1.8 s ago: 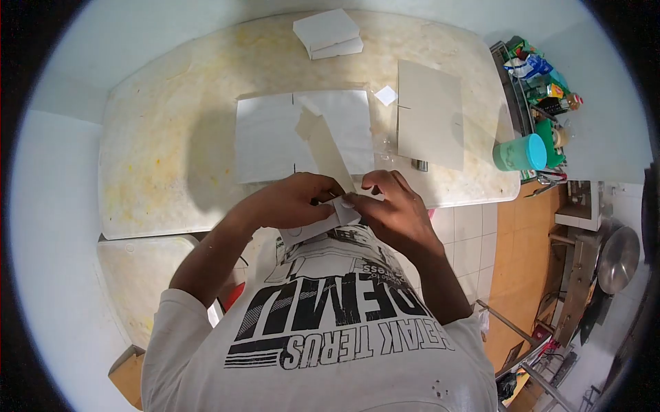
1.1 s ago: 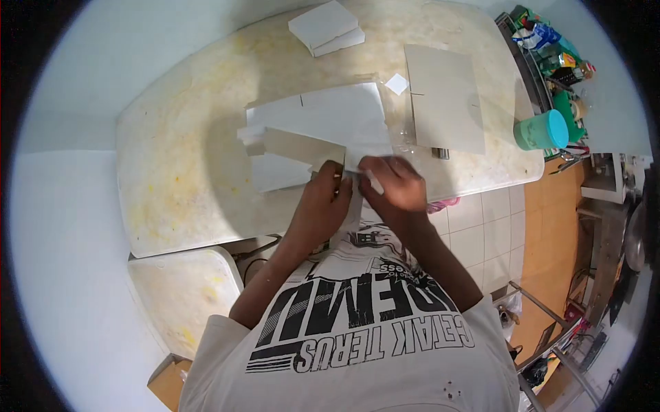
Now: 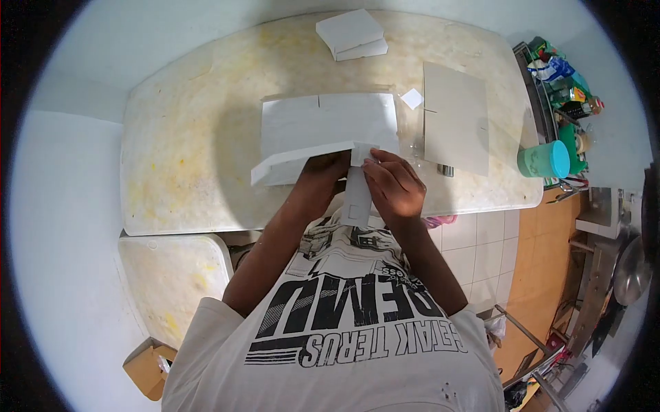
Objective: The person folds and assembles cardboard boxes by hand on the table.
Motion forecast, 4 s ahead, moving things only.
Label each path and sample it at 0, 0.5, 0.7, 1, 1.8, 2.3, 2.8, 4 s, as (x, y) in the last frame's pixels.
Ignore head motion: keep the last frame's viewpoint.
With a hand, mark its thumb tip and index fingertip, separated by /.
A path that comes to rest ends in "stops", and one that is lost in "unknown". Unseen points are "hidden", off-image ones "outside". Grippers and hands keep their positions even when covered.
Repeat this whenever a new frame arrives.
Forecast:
partly folded white and grey cardboard box: (330, 170) (313, 181) (313, 186) (332, 193) (420, 195) (424, 193) (392, 159) (319, 150)
left hand: (353, 168)/(356, 154) (337, 186)/(340, 170) (328, 193)/(337, 174) (361, 188)/(364, 177) (417, 175)/(417, 173) (418, 185)/(422, 180) (397, 153)/(405, 154) (346, 135)/(343, 129)
right hand: (372, 173)/(369, 163) (364, 180)/(370, 159) (362, 177)/(370, 156) (374, 180)/(378, 152) (444, 183)/(457, 149) (453, 188)/(451, 174) (425, 159)/(430, 156) (354, 128)/(354, 119)

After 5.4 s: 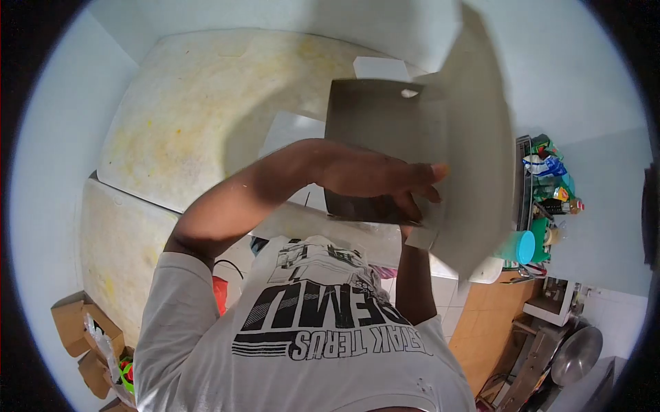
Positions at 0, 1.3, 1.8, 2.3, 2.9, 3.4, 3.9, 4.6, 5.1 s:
partly folded white and grey cardboard box: (428, 144) (404, 150) (343, 167) (347, 183) (336, 186) (333, 183) (335, 179) (343, 186) (342, 203)
left hand: (438, 169)/(424, 204) (389, 225)/(404, 208) (320, 194)/(327, 193) (315, 202)/(320, 201) (293, 193)/(284, 188) (291, 190)/(284, 189) (295, 194)/(281, 181) (299, 194)/(305, 188) (305, 195)/(301, 194)
right hand: (392, 192)/(431, 165) (362, 194)/(365, 186) (330, 220)/(330, 198) (336, 205)/(339, 203) (321, 202)/(318, 199) (315, 204)/(311, 197) (312, 190)/(314, 188) (311, 186)/(313, 190) (311, 200)/(314, 205)

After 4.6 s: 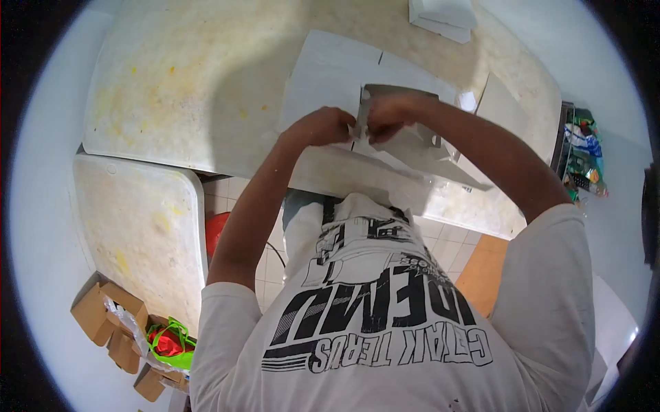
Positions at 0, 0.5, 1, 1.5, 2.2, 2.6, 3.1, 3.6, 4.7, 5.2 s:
partly folded white and grey cardboard box: (404, 134) (401, 155) (399, 153) (398, 152) (396, 154) stops
left hand: (345, 139)/(351, 129) (355, 142)/(348, 138) (356, 146)/(343, 136) (353, 146)/(338, 132) (352, 149)/(339, 132) (354, 148)/(334, 136) (354, 144)/(334, 134) (355, 148)/(337, 128) (355, 143)/(338, 131) (352, 144)/(345, 140)
right hand: (363, 131)/(365, 136) (362, 148)/(366, 154) (367, 144)/(367, 149) (361, 143)/(364, 151) (356, 145)/(357, 151) (357, 144)/(357, 151) (367, 153)/(354, 152) (362, 154)/(350, 149) (354, 142)/(352, 144) (358, 142)/(365, 124)

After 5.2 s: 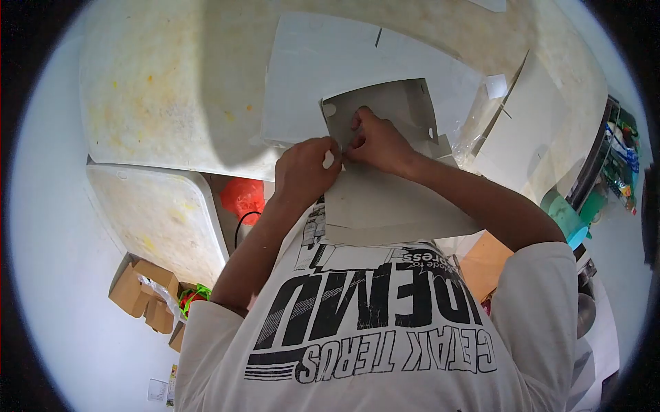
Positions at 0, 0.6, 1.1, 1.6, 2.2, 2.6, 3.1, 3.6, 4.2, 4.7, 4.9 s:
partly folded white and grey cardboard box: (388, 167) (391, 174) (391, 177) (395, 177) (391, 172) (392, 173) (391, 169) (385, 144) (420, 136) (425, 128) (432, 145)
left hand: (338, 160)/(331, 154) (338, 165)/(333, 161) (327, 178)/(346, 171) (335, 182)/(347, 177) (335, 161)/(339, 157) (349, 164)/(341, 165) (349, 164)/(340, 168) (352, 168)/(348, 167) (371, 117)/(359, 94) (368, 128)/(367, 126) (376, 140)/(380, 136)
right hand: (348, 154)/(357, 127) (356, 161)/(364, 142) (358, 161)/(362, 142) (364, 159)/(360, 142) (353, 162)/(352, 157) (352, 164)/(351, 160) (391, 149)/(376, 136) (449, 195)/(459, 174) (426, 172)/(433, 159) (410, 196)/(429, 177) (382, 181)/(389, 155)

